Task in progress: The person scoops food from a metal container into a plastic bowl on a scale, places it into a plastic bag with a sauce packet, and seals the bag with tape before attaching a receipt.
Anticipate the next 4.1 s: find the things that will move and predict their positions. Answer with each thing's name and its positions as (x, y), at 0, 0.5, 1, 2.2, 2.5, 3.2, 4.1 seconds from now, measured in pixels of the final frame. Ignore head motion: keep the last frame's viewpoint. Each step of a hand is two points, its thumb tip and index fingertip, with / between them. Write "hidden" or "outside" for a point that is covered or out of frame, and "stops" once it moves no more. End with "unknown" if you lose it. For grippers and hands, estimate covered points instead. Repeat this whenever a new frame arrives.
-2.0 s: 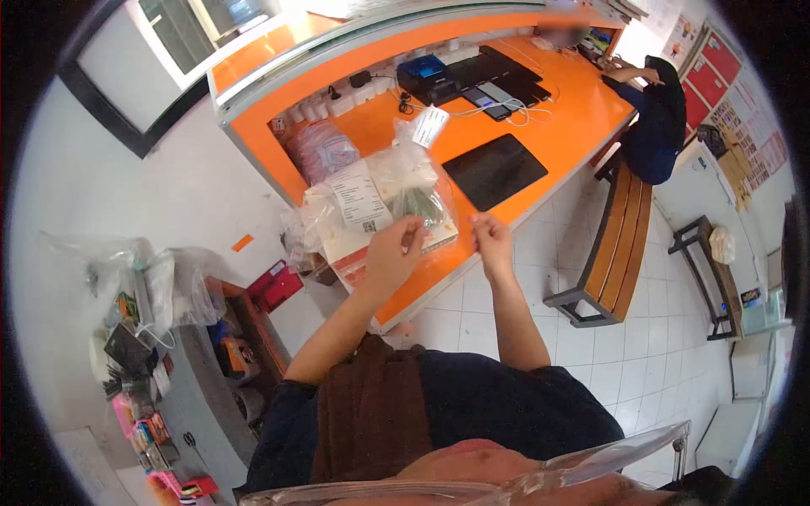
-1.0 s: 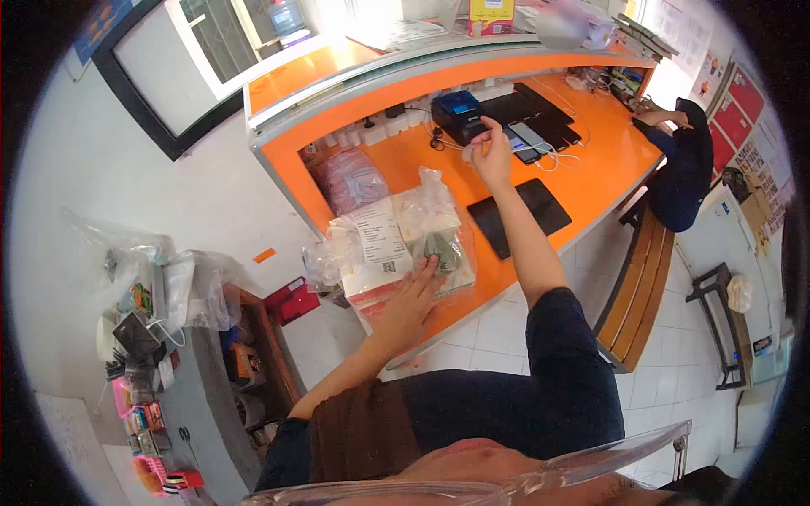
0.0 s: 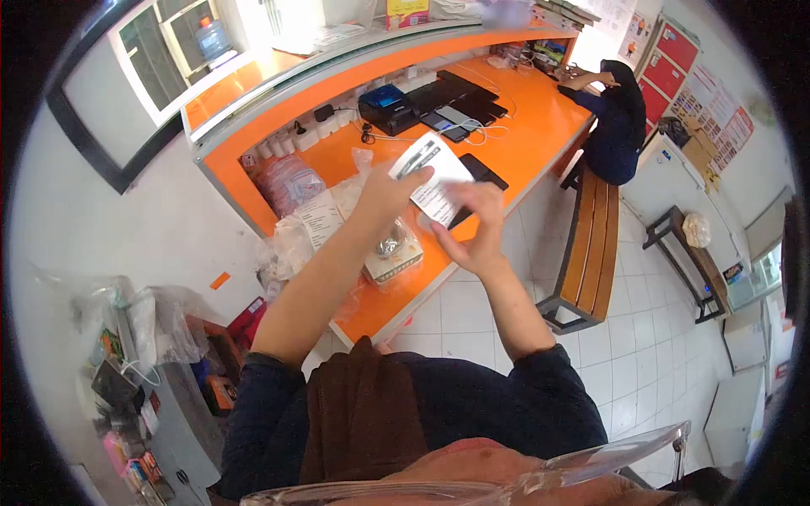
white printed receipt: (432, 177) (431, 190) (393, 211) (394, 206) (397, 206) (398, 203) (429, 171)
left hand: (432, 172)/(431, 166) (417, 156)/(421, 150) (383, 155)/(377, 163) (379, 166)/(368, 168) (381, 164)/(378, 169) (370, 167)/(377, 164) (363, 193)/(356, 190)
right hand: (443, 216)/(465, 182) (458, 193)/(483, 174) (406, 204)/(433, 182) (405, 201)/(432, 180) (407, 202)/(435, 181) (407, 200)/(432, 179) (443, 171)/(460, 153)

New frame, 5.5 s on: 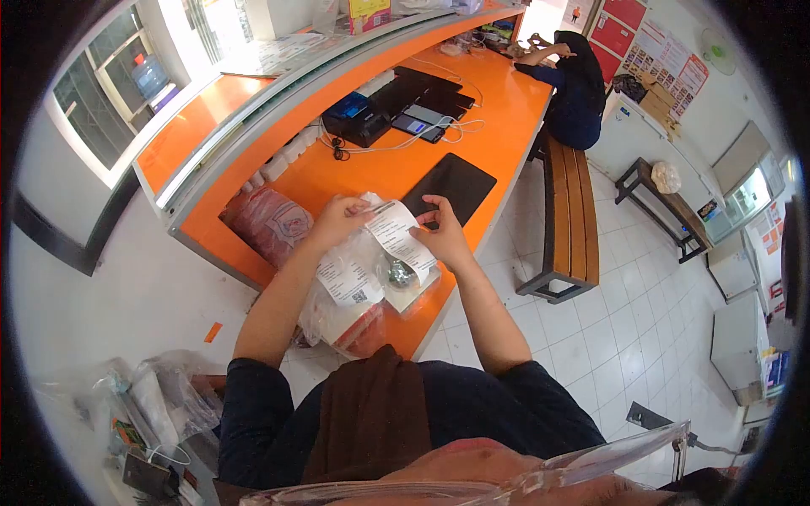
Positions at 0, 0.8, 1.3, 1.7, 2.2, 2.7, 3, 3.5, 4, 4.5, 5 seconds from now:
white printed receipt: (401, 238) (404, 248) (404, 240) (384, 260) (384, 260) (384, 260) (384, 260) (384, 260) (384, 260) (384, 260) (387, 194)
piece of clear tape: hidden hidden hidden hidden hidden hidden outside outside outside (404, 369) (421, 334)
left hand: (372, 217)/(367, 205) (369, 225)/(365, 211) (356, 224)/(342, 211) (293, 404)/(286, 403) outside outside outside outside outside (300, 475)/(298, 469) (423, 386)/(431, 377)
right hand: (413, 232)/(427, 200) (373, 209)/(369, 199) (367, 197)/(378, 175) (379, 213)/(386, 195) outside outside outside outside outside (407, 371)/(400, 361) (403, 203)/(421, 173)

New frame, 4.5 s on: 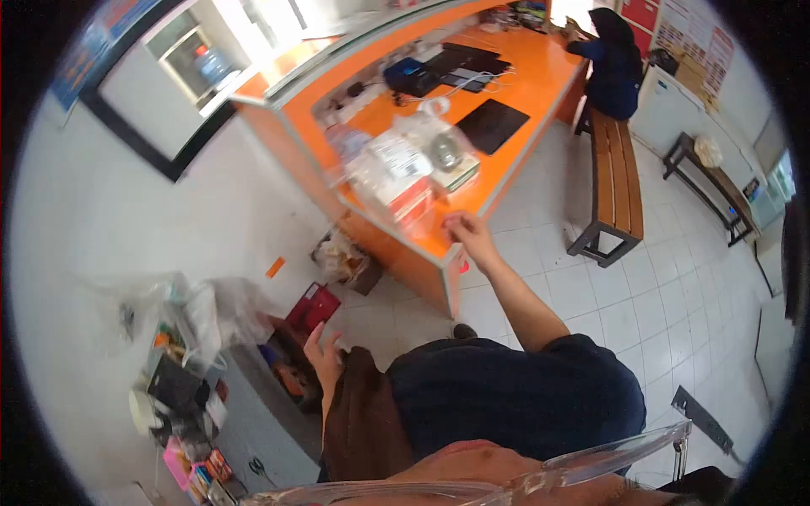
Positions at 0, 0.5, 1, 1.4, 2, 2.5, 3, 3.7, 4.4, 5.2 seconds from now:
white printed receipt: (434, 108) (434, 107) (454, 125) (462, 128) (450, 136) (447, 139) hidden hidden hidden hidden
piece of clear tape: (447, 225) (463, 200) (476, 177) (486, 161) (471, 169) hidden hidden hidden hidden hidden
left hand: (335, 345)/(334, 333) (462, 236)/(469, 223) (474, 183)/(481, 169) (471, 177)/(470, 160) (464, 183)/(466, 163) (428, 226)/(424, 218) (438, 412)/(433, 409) (490, 497)/(483, 497) (476, 501)/(480, 500) outside
right hand: (449, 226)/(443, 217) (447, 112)/(461, 97) (472, 125)/(477, 107) (488, 161)/(491, 146) (473, 165)/(474, 178) (460, 200)/(472, 210) (390, 355)/(401, 342) outside outside outside

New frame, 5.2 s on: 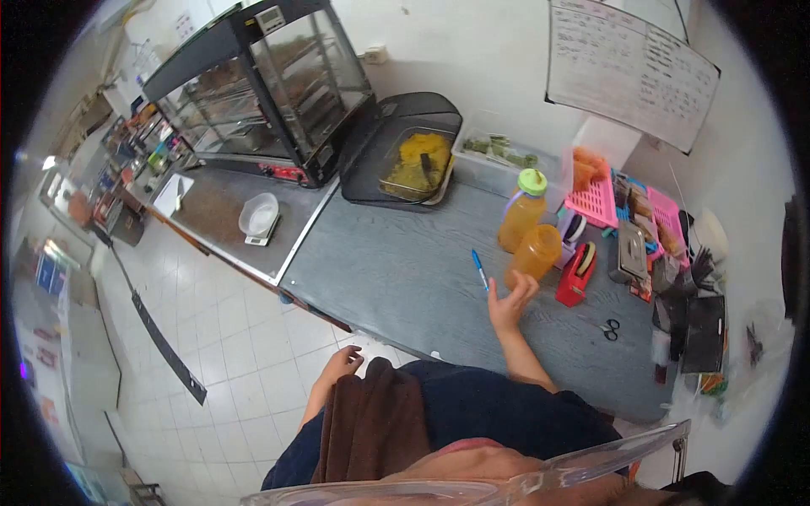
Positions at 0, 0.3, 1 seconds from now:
orange squeeze bottle without cap: (533, 257) (537, 251) (407, 315)
left hand: (363, 360)/(359, 350) (386, 343)/(386, 333) (431, 342)/(407, 311)
right hand: (494, 283)/(519, 269) (516, 264)/(560, 253) (517, 232)/(557, 216)

